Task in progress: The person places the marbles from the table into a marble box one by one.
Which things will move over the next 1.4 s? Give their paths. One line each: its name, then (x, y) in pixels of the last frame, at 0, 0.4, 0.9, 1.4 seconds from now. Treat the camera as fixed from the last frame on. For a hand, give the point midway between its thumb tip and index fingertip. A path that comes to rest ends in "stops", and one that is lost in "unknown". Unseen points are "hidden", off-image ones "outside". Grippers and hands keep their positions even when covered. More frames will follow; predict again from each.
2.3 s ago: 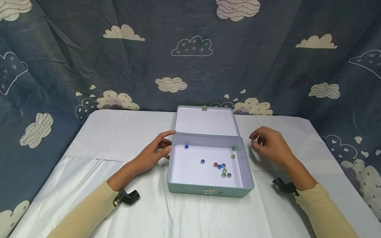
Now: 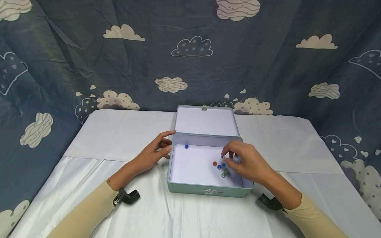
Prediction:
right hand: (228, 158) (227, 160) (226, 161) (234, 150)

